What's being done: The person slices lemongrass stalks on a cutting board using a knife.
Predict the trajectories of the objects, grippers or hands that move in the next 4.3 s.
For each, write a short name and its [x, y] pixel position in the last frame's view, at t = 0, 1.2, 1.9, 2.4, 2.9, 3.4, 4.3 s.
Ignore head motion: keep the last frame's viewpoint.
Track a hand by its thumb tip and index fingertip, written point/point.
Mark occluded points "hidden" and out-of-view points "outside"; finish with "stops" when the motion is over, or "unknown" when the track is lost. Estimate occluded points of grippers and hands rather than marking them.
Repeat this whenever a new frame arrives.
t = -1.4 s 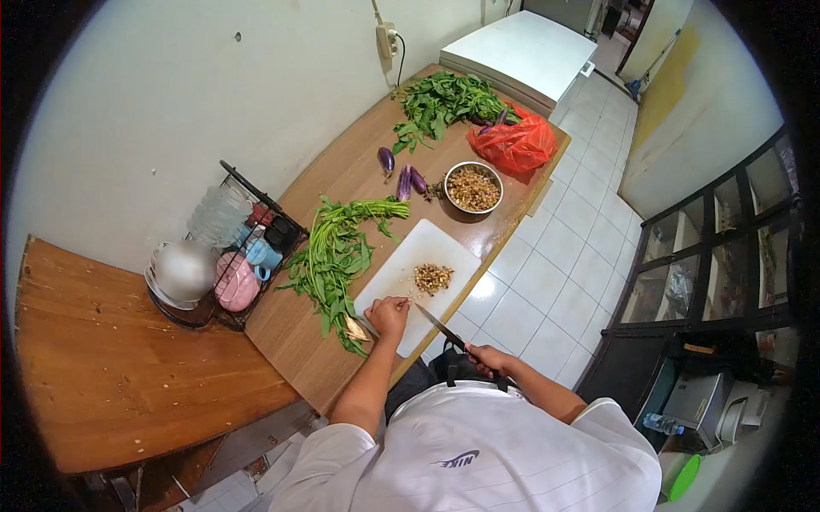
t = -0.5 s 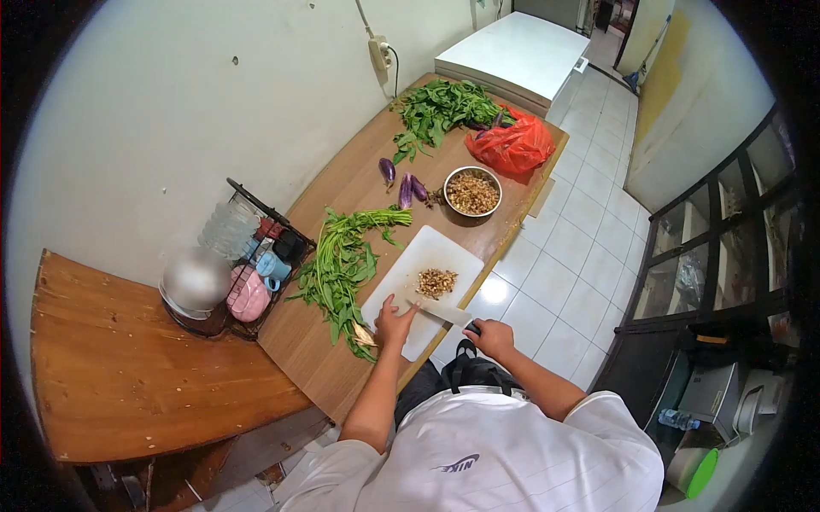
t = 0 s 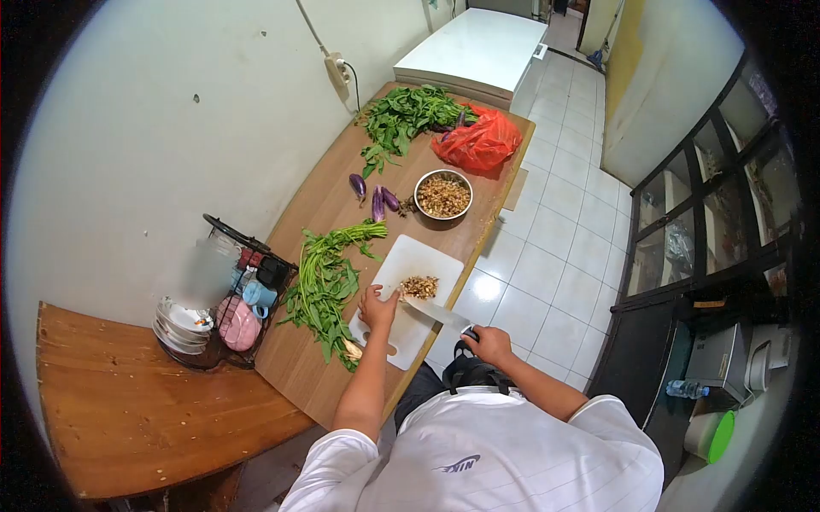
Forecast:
kitchen knife with black handle: [450, 319] [420, 344] [425, 344] [410, 340] [413, 341] [413, 329] [410, 336]
pale cut eggplant piece: [352, 349] [342, 350] [373, 339] [382, 330] stops
left hand: [398, 293]/[381, 288] [354, 354]/[340, 346] [379, 347]/[372, 342] [382, 332]/[378, 328] [363, 320]/[358, 313] [383, 321]/[373, 310] [384, 324]/[377, 312]
right hand: [462, 337]/[474, 336] [432, 363]/[445, 366] [435, 363]/[447, 369] [423, 358]/[436, 369] [426, 357]/[438, 366] stops

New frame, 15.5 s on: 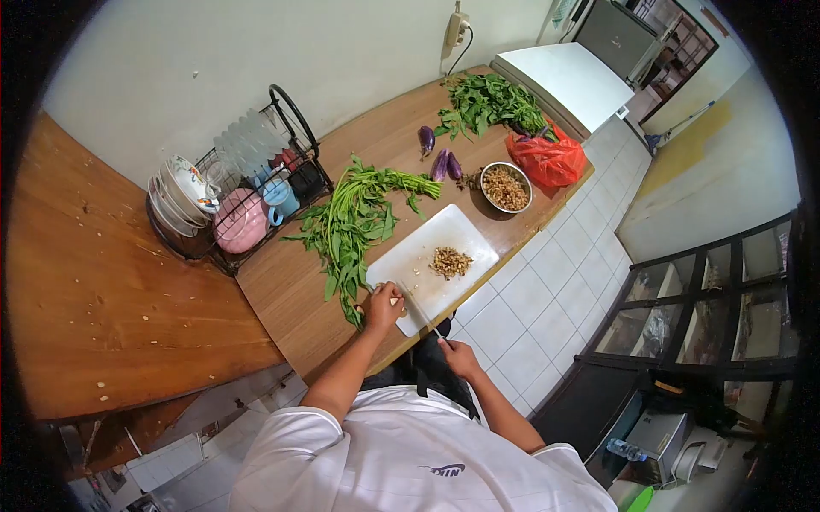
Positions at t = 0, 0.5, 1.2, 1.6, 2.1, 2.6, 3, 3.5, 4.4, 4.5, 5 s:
kitchen knife with black handle: [428, 323] [430, 326] [429, 332] [428, 324] [436, 317] [454, 320] [445, 318] [460, 297] [489, 306] [493, 307] [488, 313]
pale cut eggplant piece: [395, 302] [396, 302] [399, 303] [403, 304] [408, 309] [419, 303] [425, 309] [425, 309] [425, 309] [425, 309] [420, 299]
left hand: [402, 298]/[397, 293] [404, 299]/[397, 292] [402, 298]/[398, 290] [401, 301]/[400, 292] [407, 310]/[408, 291] [417, 293]/[416, 268] [415, 277]/[410, 258] [419, 292]/[400, 275] [450, 271]/[440, 273] [438, 269]/[429, 267] [403, 302]/[387, 281]
right hand: [440, 339]/[445, 353] [442, 344]/[445, 356] [440, 346]/[445, 359] [436, 338]/[443, 349] [447, 337]/[452, 348] [466, 341]/[468, 353] [458, 334]/[463, 341] [471, 313]/[474, 319] [501, 325]/[505, 328] [504, 326]/[507, 330] [497, 335]/[499, 335]

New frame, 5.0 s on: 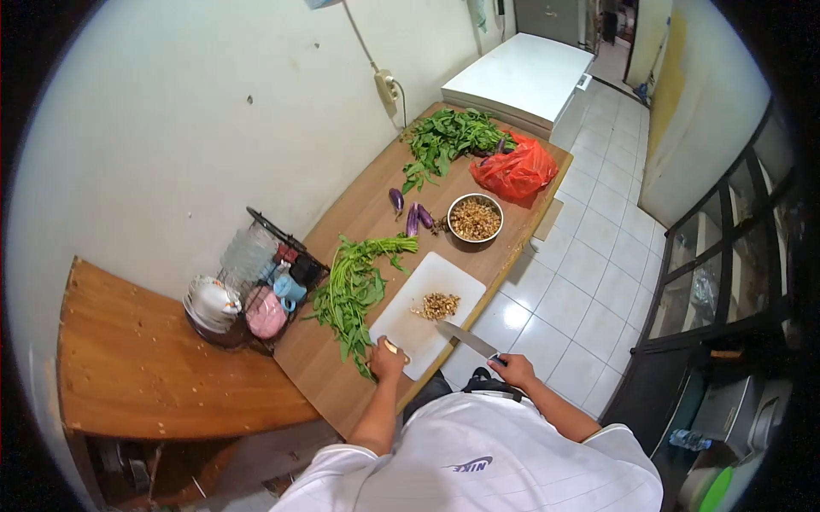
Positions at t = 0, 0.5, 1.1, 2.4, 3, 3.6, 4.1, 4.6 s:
kitchen knife with black handle: [478, 344] [462, 346] [437, 358] [414, 335] [422, 344] [425, 350] [414, 340] [421, 347]
pale cut eggplant piece: [393, 348] [406, 337] [405, 330] [398, 321] [383, 327] stops
left hand: [400, 351]/[383, 337] [411, 337]/[399, 326] [413, 337]/[405, 334] [409, 335]/[401, 329] [406, 335]/[397, 328] stops
right hand: [488, 363]/[497, 362] [474, 362]/[484, 364] [447, 367]/[457, 376] [424, 345]/[434, 354] [432, 355]/[442, 365] [436, 364]/[447, 381] [422, 354]/[435, 362] [430, 358]/[441, 364]

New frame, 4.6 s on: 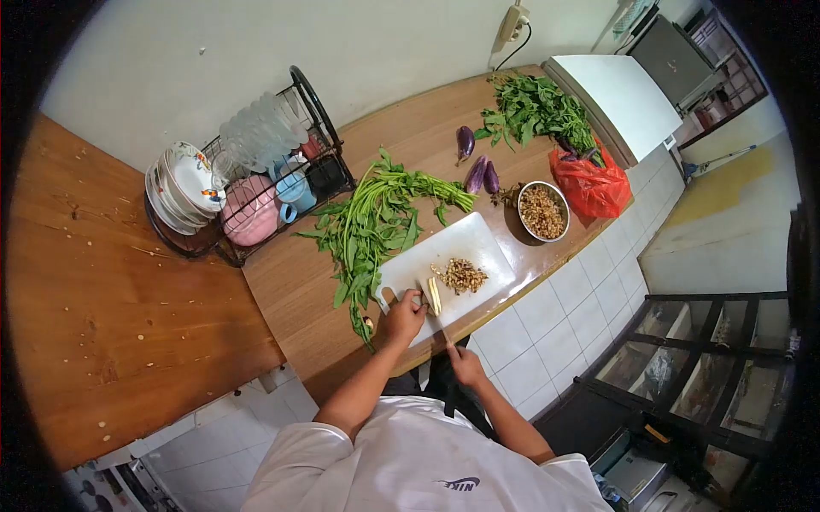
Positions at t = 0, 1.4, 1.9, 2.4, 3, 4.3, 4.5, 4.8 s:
right hand: [449, 344]/[451, 350] [444, 346]/[446, 357] [448, 355]/[452, 370] [445, 353]/[447, 364] [454, 360]/[459, 372] [450, 356]/[456, 366] [445, 339]/[450, 352] [447, 354]/[449, 369]

